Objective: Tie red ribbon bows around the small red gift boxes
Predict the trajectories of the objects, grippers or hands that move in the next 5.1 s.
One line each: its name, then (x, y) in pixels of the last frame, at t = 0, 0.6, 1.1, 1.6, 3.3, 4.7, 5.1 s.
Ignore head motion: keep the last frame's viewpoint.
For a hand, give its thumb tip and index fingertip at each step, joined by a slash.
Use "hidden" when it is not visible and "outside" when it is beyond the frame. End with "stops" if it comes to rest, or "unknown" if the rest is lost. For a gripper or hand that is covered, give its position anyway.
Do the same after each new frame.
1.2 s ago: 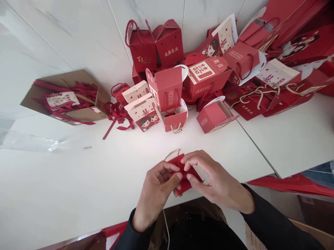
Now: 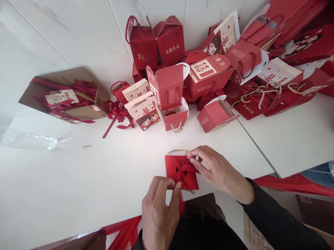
small red gift box with gold cord handles: (181, 173) (181, 176) (184, 178) (185, 179) hidden hidden hidden
red ribbon bow: (182, 171) (182, 174) (184, 176) (184, 179) hidden hidden hidden
left hand: (175, 183)/(175, 190) (174, 190)/(179, 193) (175, 194)/(181, 195) (180, 193)/(180, 187) unknown

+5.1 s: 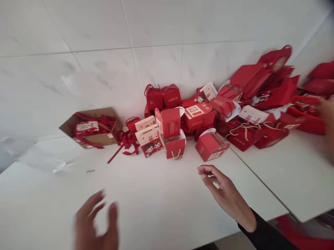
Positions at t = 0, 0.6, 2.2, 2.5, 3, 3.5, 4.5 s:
red gift box with white-lined flaps and red handles: (170, 122) (170, 124) (164, 176) (164, 176) (164, 176) (165, 177) (173, 207)
red satin ribbon: hidden hidden (82, 171) (156, 209) (193, 198) (193, 197) (192, 195)
left hand: (130, 187)/(118, 178) (168, 161)/(166, 153) (71, 168)/(65, 163) (160, 231)/(164, 244) (194, 238)/(201, 241) (163, 186)/(156, 166) (174, 213)/(167, 188)
right hand: (203, 174)/(200, 174) (175, 113)/(176, 112) unknown

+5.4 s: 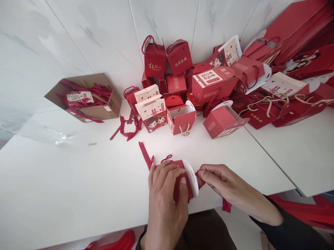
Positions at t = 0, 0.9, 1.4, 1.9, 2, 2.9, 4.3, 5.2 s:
red gift box with white-lined flaps and red handles: (182, 181) (180, 181) (182, 180) (180, 181) (178, 182) (167, 189) (176, 183) (178, 189)
red satin ribbon: (201, 178) (199, 181) (197, 178) (186, 175) (182, 175) (157, 182) (174, 180) (180, 185)
left hand: (179, 180)/(186, 173) (182, 178)/(188, 174) (183, 179)/(189, 175) (173, 179)/(177, 180) (168, 181)/(173, 184) (154, 191)/(147, 182) unknown
right hand: (196, 169)/(208, 188) (192, 168)/(201, 187) (192, 170)/(201, 187) (189, 167)/(184, 161) (183, 175)/(178, 168) (163, 179)/(171, 189) (197, 193)/(194, 188) (226, 162)/(227, 172)

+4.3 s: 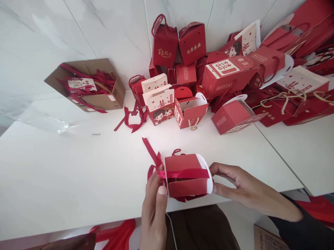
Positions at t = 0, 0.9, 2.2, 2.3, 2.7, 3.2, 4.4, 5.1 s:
red gift box with white-lined flaps and red handles: (186, 176) (190, 183) (185, 183) (185, 183) (200, 190) (199, 187) (199, 180) (202, 185)
red satin ribbon: (184, 174) (193, 179) (181, 177) (181, 176) (185, 173) (196, 177) (195, 163) (204, 170)
right hand: (209, 188)/(204, 183) (245, 158)/(242, 169) (199, 181)/(196, 185) (197, 181)/(193, 185) (211, 153)/(202, 173) (219, 161)/(205, 173) (199, 165)/(189, 155) (216, 179)/(203, 170)

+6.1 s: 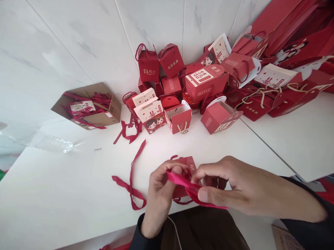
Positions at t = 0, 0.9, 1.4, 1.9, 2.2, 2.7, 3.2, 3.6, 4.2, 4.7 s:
red satin ribbon: (187, 184) (184, 177) (183, 177) (180, 177) (181, 177) (187, 175) (179, 164) (180, 169) (182, 167) (184, 167)
left hand: (179, 167)/(186, 170) (176, 176)/(182, 172) (175, 180)/(178, 174) (141, 176)/(158, 176) (165, 185)/(163, 174) (162, 179)/(171, 188) (178, 164)/(177, 180) (176, 175)/(182, 173) (183, 173)/(180, 181) (179, 171)/(179, 170)
right hand: (193, 189)/(196, 191) (186, 164)/(190, 167) (195, 171)/(192, 176) (204, 163)/(204, 170) (206, 164)/(200, 156) (203, 166)/(204, 173) (186, 172)/(179, 162) (189, 169)/(176, 163) (190, 169)/(182, 167) (197, 165)/(192, 165)

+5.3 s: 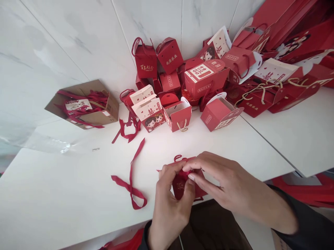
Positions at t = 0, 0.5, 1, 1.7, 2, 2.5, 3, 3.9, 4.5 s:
left hand: (189, 176)/(192, 165) (189, 172)/(191, 170) (185, 168)/(188, 163) (186, 172)/(188, 173) (184, 176)/(185, 174) (179, 177)/(185, 174) (183, 189)/(190, 190) (181, 178)/(183, 177) (176, 181)/(178, 193)
right hand: (192, 173)/(184, 174) (190, 168)/(179, 171) (191, 165)/(183, 160) (196, 173)/(191, 171) (192, 174)/(182, 166) (190, 172)/(183, 173) (193, 168)/(191, 170) (195, 167)/(192, 170) (200, 166)/(200, 168)

